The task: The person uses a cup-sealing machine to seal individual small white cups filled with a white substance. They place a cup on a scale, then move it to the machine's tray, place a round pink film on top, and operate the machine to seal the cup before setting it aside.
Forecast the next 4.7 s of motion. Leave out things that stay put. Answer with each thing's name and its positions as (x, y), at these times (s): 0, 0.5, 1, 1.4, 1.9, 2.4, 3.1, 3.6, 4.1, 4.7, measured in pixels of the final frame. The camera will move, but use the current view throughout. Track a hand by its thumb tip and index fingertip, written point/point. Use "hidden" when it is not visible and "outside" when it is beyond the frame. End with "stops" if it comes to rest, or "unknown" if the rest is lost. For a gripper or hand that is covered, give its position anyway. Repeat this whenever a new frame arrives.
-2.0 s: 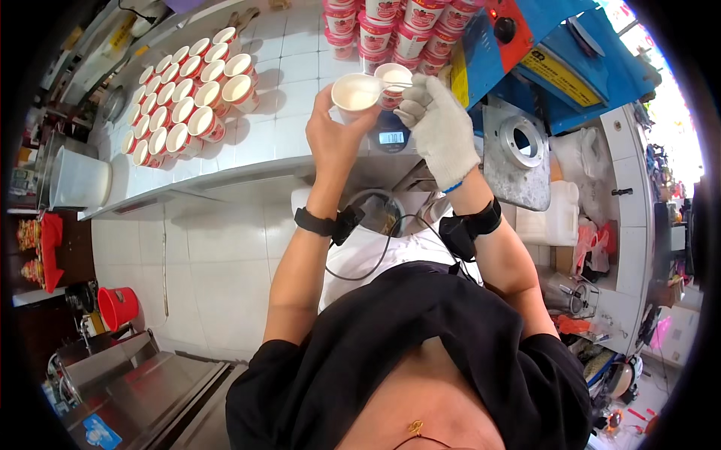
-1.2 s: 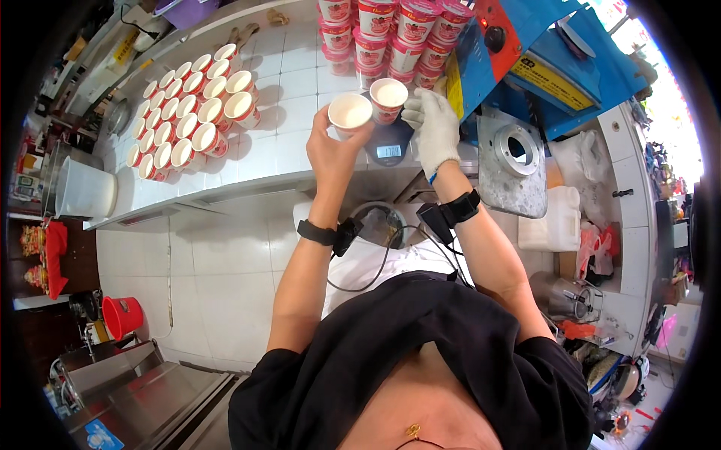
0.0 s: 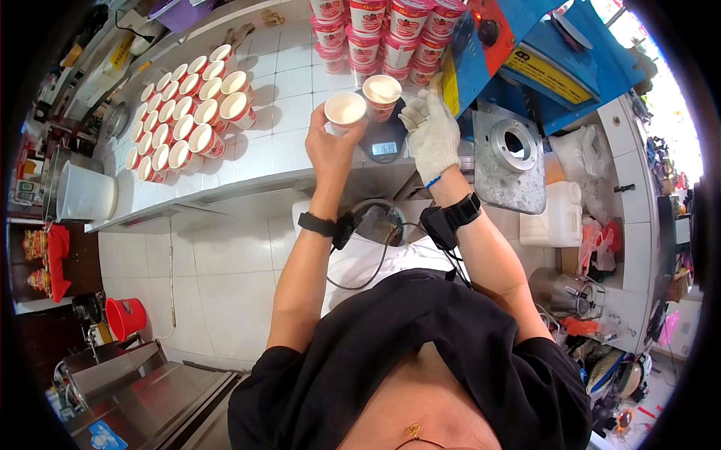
white plastic spoon: (391, 92) (356, 106) (377, 87) (393, 93) (392, 94) (390, 93) (390, 93) (375, 89) (351, 112) (391, 77)
right hand: (431, 95)/(423, 95) (368, 115)/(364, 107) (424, 93)/(411, 88) (417, 94)/(408, 91) (426, 95)/(417, 94) (430, 95)/(421, 94) (431, 95)/(421, 94) (418, 87)/(406, 86) (369, 111)/(360, 107) (423, 81)/(414, 78)

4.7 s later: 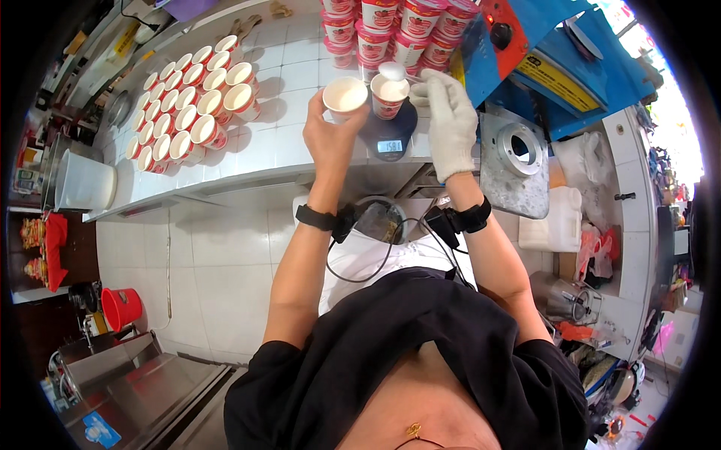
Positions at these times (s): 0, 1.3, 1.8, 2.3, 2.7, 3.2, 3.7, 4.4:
red and white paper cup: (345, 99) (260, 126) (266, 127) stops
red and white paper cup: (389, 94) (389, 94) (389, 94) (414, 85) (545, 130) (553, 157) stops
round pink sealing film: hidden hidden hidden hidden hidden hidden (586, 41) (626, 89)
left hand: (367, 108)/(331, 91) (279, 127)/(251, 123) (388, 116)/(350, 75) (426, 99)/(392, 51) (542, 151)/(538, 94) (548, 122)/(554, 100) (578, 47)/(578, 41) (615, 86)/(605, 78)
right hand: (434, 80)/(424, 77) (405, 141)/(386, 135) (593, 174)/(582, 145) (593, 203)/(585, 182) (588, 207)/(581, 189) (588, 215)/(583, 197) (588, 217)/(583, 199) (585, 206)/(584, 189)

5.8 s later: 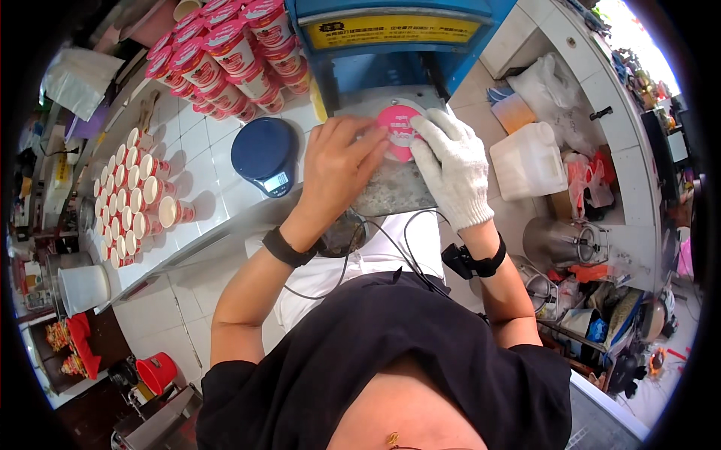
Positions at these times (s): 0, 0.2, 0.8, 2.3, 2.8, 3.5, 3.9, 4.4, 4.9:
round pink sealing film: (398, 132) (398, 131) (398, 133) (402, 132) (402, 132) (401, 131) (403, 128) (403, 128) (387, 68)
metal sliding tray with cup holder: (394, 155) (394, 155) (394, 155) (394, 155) (394, 155) (394, 155) (403, 149) (404, 146) (389, 91)
left hand: (382, 147)/(383, 131) (384, 143)/(386, 130) (342, 120)/(342, 110) (397, 176)/(391, 122) (395, 178)/(388, 124) (391, 175)/(382, 118) (393, 218)/(374, 123) (389, 215)/(371, 129) (370, 130)/(299, 64)
right hand: (420, 144)/(420, 123) (418, 145)/(419, 122) (420, 144)/(422, 126) (443, 167)/(464, 126) (440, 179)/(461, 139) (427, 207)/(459, 143) (426, 212)/(459, 138) (428, 205)/(457, 134) (413, 122)/(448, 72)

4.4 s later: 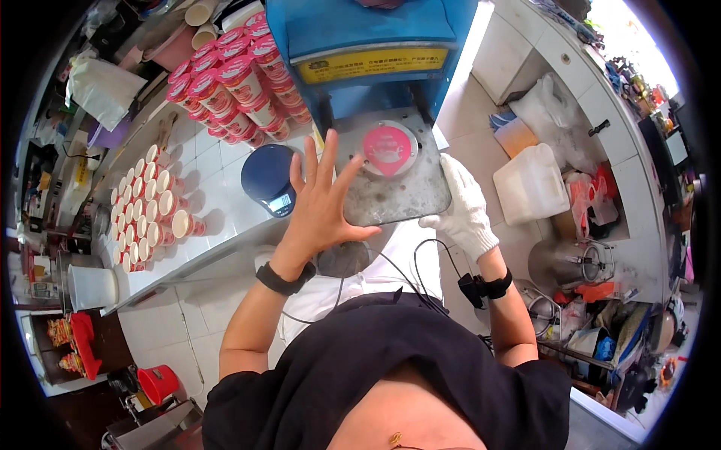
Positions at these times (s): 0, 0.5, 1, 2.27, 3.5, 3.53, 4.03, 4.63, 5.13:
round pink sealing film: (388, 150) (373, 98) hidden hidden hidden hidden hidden hidden hidden
metal sliding tray with cup holder: (391, 168) (378, 118) (369, 109) (377, 109) stops
left hand: (380, 232)/(358, 153) (363, 155)/(298, 96) (355, 127)/(277, 84) unknown
right hand: (418, 224)/(445, 156) (403, 147)/(436, 98) (400, 128)/(416, 104) (506, 31)/(486, 17) outside outside unknown

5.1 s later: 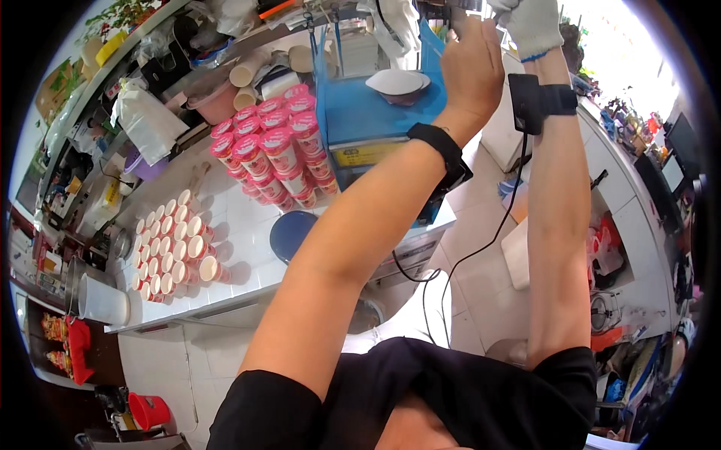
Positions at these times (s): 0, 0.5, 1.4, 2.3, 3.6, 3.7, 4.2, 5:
metal sliding tray with cup holder: (407, 189) (407, 189) (407, 189) (407, 189) (407, 189) (407, 189) (407, 189) (413, 237)
sealing machine lever with black grip: (496, 16) (527, 24) (494, 29) (493, 31) (510, 26) (508, 24) (488, 16) hidden
left hand: (505, 28)/(501, 34) (524, 31)/(515, 43) (433, 98)/(422, 55) (440, 90)/(398, 70) (420, 242)/(413, 232) (408, 232)/(407, 229) (378, 200)/(387, 198) (374, 251)/(410, 262)
right hand: outside outside outside outside outside outside (505, 7)/(478, 7) (436, 237)/(448, 193)

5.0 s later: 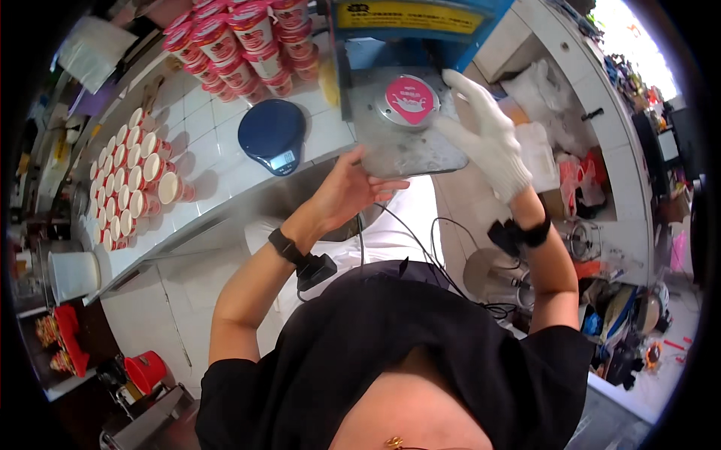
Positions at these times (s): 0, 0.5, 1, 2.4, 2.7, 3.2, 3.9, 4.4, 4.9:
red and white paper cup: (409, 101) (409, 114) (412, 110) (411, 102) (325, 107) (348, 153) (249, 116) (218, 107) (228, 107)
round pink sealing film: (409, 98) (409, 111) (412, 106) (415, 92) (328, 94) (350, 141) (247, 105) (215, 97) (225, 99)
left hand: (359, 140)/(399, 153) (355, 123)/(391, 133) (392, 116)/(426, 128) (366, 130)/(346, 86) (358, 131)/(309, 87) (383, 197)/(366, 132) (387, 237)/(402, 170) (235, 107)/(220, 101) (241, 119)/(211, 117)
right hand: (441, 120)/(452, 73) (387, 90)/(394, 66) (420, 118)/(422, 73) (392, 138)/(443, 29) (315, 143)/(370, 33) (356, 78)/(351, 43) (362, 298)/(351, 234) (441, 210)/(414, 190) (396, 221)/(393, 209)

